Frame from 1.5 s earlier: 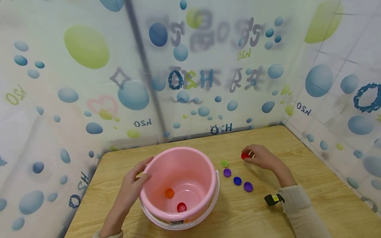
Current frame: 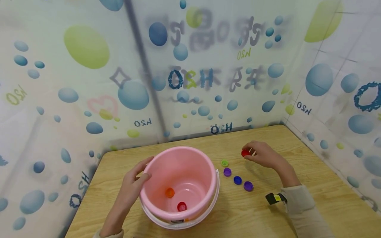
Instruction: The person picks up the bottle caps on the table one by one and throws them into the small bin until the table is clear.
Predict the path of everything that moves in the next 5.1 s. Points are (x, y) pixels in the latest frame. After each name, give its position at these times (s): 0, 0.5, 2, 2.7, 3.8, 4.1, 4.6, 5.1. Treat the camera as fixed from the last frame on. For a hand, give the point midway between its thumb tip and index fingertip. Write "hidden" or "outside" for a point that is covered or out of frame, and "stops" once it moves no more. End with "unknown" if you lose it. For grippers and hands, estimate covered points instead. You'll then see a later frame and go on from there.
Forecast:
red bottle cap: (245, 153) (246, 152) (245, 151) (244, 152) (239, 151) (237, 152) (232, 150) (226, 148)
right hand: (241, 155) (242, 154) (241, 154) (240, 154) (235, 154) (233, 154) (228, 152) (222, 151)

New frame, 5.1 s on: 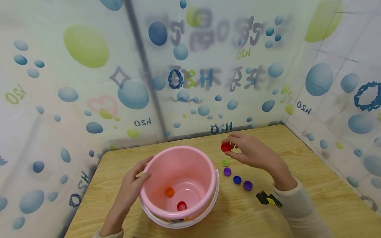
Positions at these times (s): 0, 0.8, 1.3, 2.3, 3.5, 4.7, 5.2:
red bottle cap: (226, 147) (207, 148) (189, 157) (177, 161) (168, 163) (175, 159) (174, 162)
right hand: (222, 151) (203, 152) (184, 162) (173, 165) (164, 168) (170, 163) (171, 164)

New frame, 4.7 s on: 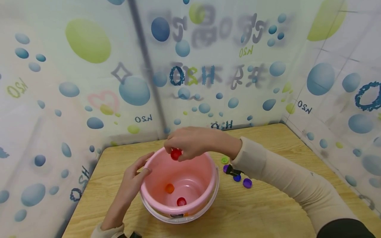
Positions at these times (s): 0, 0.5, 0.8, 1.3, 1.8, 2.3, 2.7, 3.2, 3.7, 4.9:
red bottle cap: (176, 154) (176, 157) (169, 203) stops
right hand: (171, 159) (171, 160) (174, 161) (184, 156) (210, 154) (231, 155) (238, 158) (240, 163) (242, 171) (243, 179)

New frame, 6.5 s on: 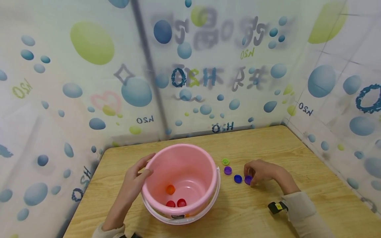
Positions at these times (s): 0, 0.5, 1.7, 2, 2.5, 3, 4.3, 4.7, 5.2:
purple bottle cap: (248, 180) (248, 180) (248, 176) (249, 175) (250, 171) (250, 169) (249, 161) (248, 159) (247, 158)
right hand: (245, 182) (245, 182) (244, 177) (245, 177) (245, 174) (245, 171) (244, 162) (244, 161) (242, 160)

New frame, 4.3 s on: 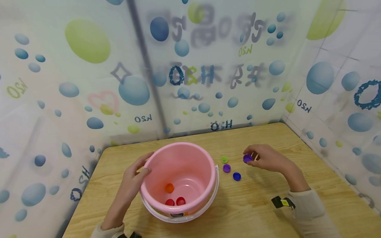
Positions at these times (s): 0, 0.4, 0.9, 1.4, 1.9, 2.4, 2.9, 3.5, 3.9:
purple bottle cap: (248, 159) (247, 157) (245, 156) (243, 154) (239, 150) (236, 147) (229, 142) (219, 138) (215, 136)
right hand: (243, 160) (243, 159) (241, 157) (239, 156) (235, 152) (231, 149) (225, 145) (215, 141) (211, 140)

